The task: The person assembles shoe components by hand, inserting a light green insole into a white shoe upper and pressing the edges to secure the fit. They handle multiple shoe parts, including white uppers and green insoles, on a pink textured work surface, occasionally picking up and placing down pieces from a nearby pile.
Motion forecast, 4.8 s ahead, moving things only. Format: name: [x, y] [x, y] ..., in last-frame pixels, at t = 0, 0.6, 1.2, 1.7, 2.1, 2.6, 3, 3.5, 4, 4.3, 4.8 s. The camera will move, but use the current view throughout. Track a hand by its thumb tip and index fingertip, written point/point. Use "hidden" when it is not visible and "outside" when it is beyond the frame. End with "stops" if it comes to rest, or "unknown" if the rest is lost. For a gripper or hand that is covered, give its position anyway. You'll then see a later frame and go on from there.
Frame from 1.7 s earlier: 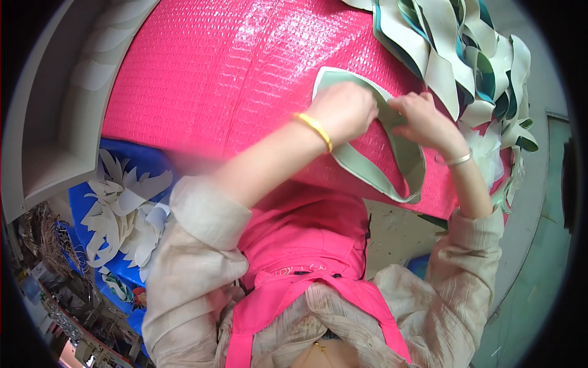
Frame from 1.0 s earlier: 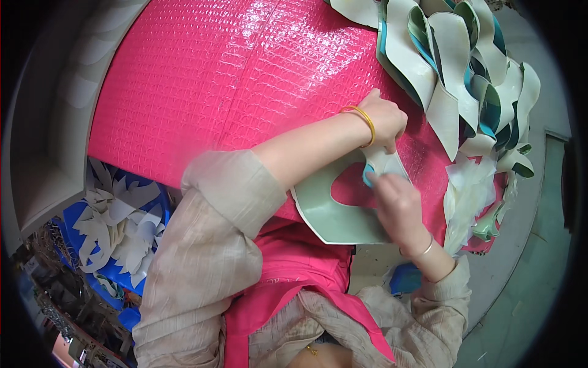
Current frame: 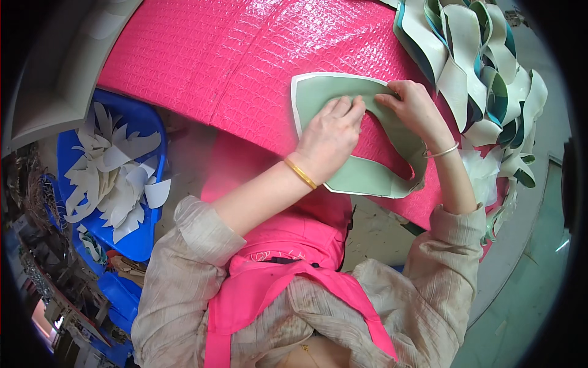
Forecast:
light green shoe upper: [358, 131] [361, 128] [360, 126] [357, 129] [350, 131] [347, 133] [347, 137] [357, 126] [345, 99] [349, 78] [368, 90]
left hand: [355, 128]/[359, 108] [359, 127]/[367, 107] [367, 134]/[378, 113] [364, 135]/[378, 122] [360, 138]/[378, 125] [360, 139]/[376, 122] [343, 111]/[354, 84] [294, 86]/[299, 49] [318, 58]/[323, 56] [333, 32]/[338, 36] [364, 35]/[369, 38]
right hand: [379, 97]/[391, 98] [382, 109]/[392, 99] [390, 113]/[396, 91] [399, 160]/[406, 125] [390, 171]/[377, 142] [388, 157]/[388, 126] [356, 137]/[360, 92] [347, 197]/[344, 155] [369, 140]/[379, 124] [333, 121]/[346, 136] [408, 169]/[425, 133]

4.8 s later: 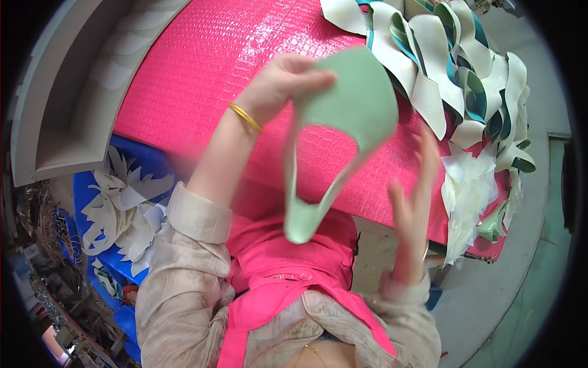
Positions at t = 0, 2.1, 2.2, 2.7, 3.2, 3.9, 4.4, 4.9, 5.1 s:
white shoe upper with teal lining and green heel: [471, 110] [471, 110] [478, 112] [506, 121] [502, 118] [498, 131] [492, 156] [501, 188] [463, 188]
white shoe upper with teal lining: [436, 57] [436, 57] [436, 57] [466, 98] [491, 86] [414, 44] [416, 39] stops
left hand: [330, 78]/[338, 78] [396, 18]/[393, 12] [421, 22]/[420, 11] [432, 89]/[442, 72] [480, 111]/[502, 122] [407, 34]/[427, 25] [486, 126]/[488, 125] [482, 183]/[469, 118] [420, 211]/[418, 189]
right hand: [381, 185]/[395, 151] [492, 105]/[490, 95] [467, 52]/[465, 46] [506, 128]/[502, 126] [490, 105]/[484, 101] [520, 134]/[516, 126] [492, 184]/[496, 175] [530, 220]/[534, 191] [508, 207]/[510, 185]

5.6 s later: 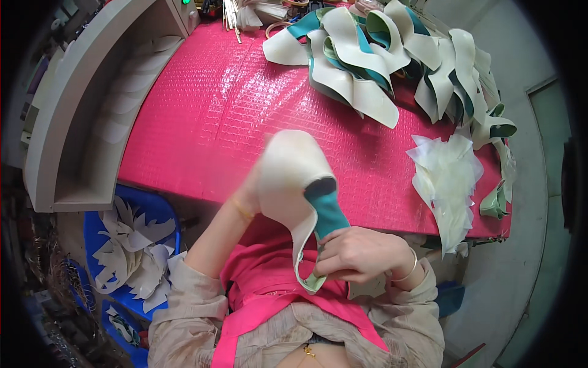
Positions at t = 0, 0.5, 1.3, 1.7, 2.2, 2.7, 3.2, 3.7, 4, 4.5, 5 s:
white shoe upper with teal lining and green heel: [303, 198] [299, 217] [290, 171] [280, 161] stops
translucent triangular toe stiffener: hidden hidden hidden hidden hidden [446, 195] [449, 191] [441, 193] [443, 187] [477, 83] [275, 149]
left hand: [284, 150]/[301, 146] [281, 182]/[286, 176] [257, 131]/[257, 106] [358, 137]/[378, 124] [428, 187]/[447, 171] [430, 203]/[449, 167] [436, 210]/[448, 169] [427, 232]/[432, 220] [424, 233]/[428, 220] [438, 237]/[440, 227] [252, 177]/[244, 142]
right hand: [331, 279]/[326, 272] [355, 276]/[344, 266] [338, 179]/[337, 176] [457, 197]/[460, 195] [454, 194]/[456, 191] [450, 194]/[459, 187] [455, 186]/[458, 189] [454, 184]/[457, 188] [454, 174]/[457, 178] [497, 78]/[489, 79] [303, 148]/[294, 149]

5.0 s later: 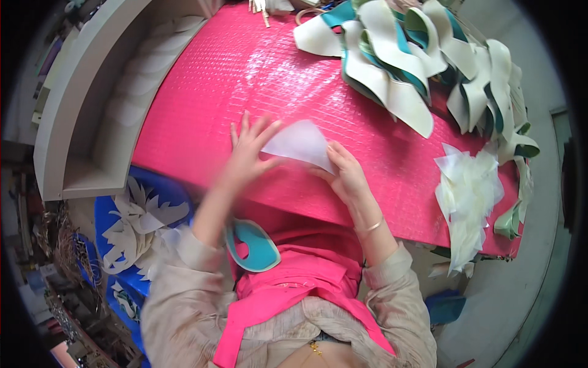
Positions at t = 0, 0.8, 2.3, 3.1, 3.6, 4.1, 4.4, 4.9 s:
white shoe upper with teal lining and green heel: [250, 245] [223, 278] [337, 282] [281, 206] [273, 196] [271, 193] [274, 196] [272, 204]
translucent triangular toe stiffener: [301, 145] [320, 166] [341, 149] [343, 178] [280, 188] [281, 184] [281, 180] [286, 182]
left hand: [274, 172]/[268, 134] [236, 288]/[227, 264] [327, 309]/[347, 303] [267, 196]/[262, 168] [266, 183]/[262, 187] [266, 177]/[257, 181] [270, 211]/[276, 192] [244, 212]/[255, 197]
right hand: [331, 146]/[322, 147] [316, 192]/[303, 171] [350, 161]/[375, 143] [339, 175]/[323, 176] [301, 176]/[299, 167] [299, 173]/[298, 165] [300, 183]/[311, 167] [313, 198]/[319, 172]

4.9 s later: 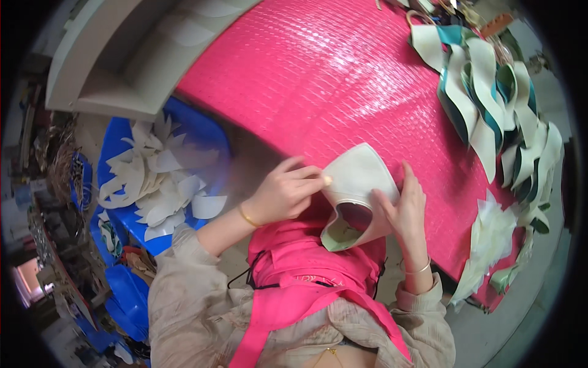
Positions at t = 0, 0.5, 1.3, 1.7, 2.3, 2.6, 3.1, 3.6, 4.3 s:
white shoe upper with teal lining and green heel: [358, 195] [365, 108] [349, 95] [340, 99] [331, 81] [354, 76] [354, 76] [373, 123] [441, 98]
translucent triangular toe stiffener: [360, 172] [368, 78] [361, 75] [359, 77] [352, 73] [371, 77] [371, 77] [378, 82] hidden
long white heel stiffener: [184, 32] [184, 32] [184, 32] [179, 29] [179, 27] [175, 25] [191, 24] [475, 158] [509, 138]
left hand: [306, 189]/[327, 178] [208, 40]/[202, 34] [206, 40]/[205, 36] [205, 38]/[205, 41] [206, 35]/[205, 36] [198, 27]/[195, 31] outside [361, 226]/[383, 178] [476, 93]/[480, 126]
right hand: [377, 197]/[390, 174] [406, 87]/[417, 70] [370, 89]/[360, 77] [362, 93]/[354, 82] [365, 77]/[357, 68] [329, 21]/[323, 22] [226, 7]/[211, 55] [490, 119]/[471, 94] [483, 157]/[517, 129]

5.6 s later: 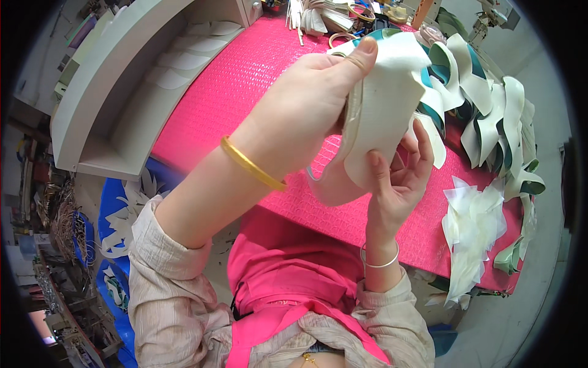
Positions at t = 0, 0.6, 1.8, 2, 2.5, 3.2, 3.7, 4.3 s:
white shoe upper with teal lining and green heel: [354, 138] [350, 80] [299, 150] [289, 136] [313, 134] [283, 128] [281, 118] [286, 131]
long white heel stiffener: [386, 106] [364, 57] [299, 167] [289, 157] [317, 150] [271, 128] [271, 129] [310, 140]
left hand: [383, 47]/[392, 87] [384, 57]/[381, 48] [291, 177]/[302, 151] [290, 160]/[286, 125] [293, 191]/[298, 181] [233, 100]/[264, 106] [231, 106]/[265, 112] [326, 181]/[319, 177]
right hand: [369, 153]/[419, 120] [359, 144]/[368, 125] [305, 138]/[309, 133] [290, 122]/[312, 98] [339, 79]/[335, 96] [284, 164]/[283, 156] [286, 161]/[281, 161] [355, 114]/[333, 142]

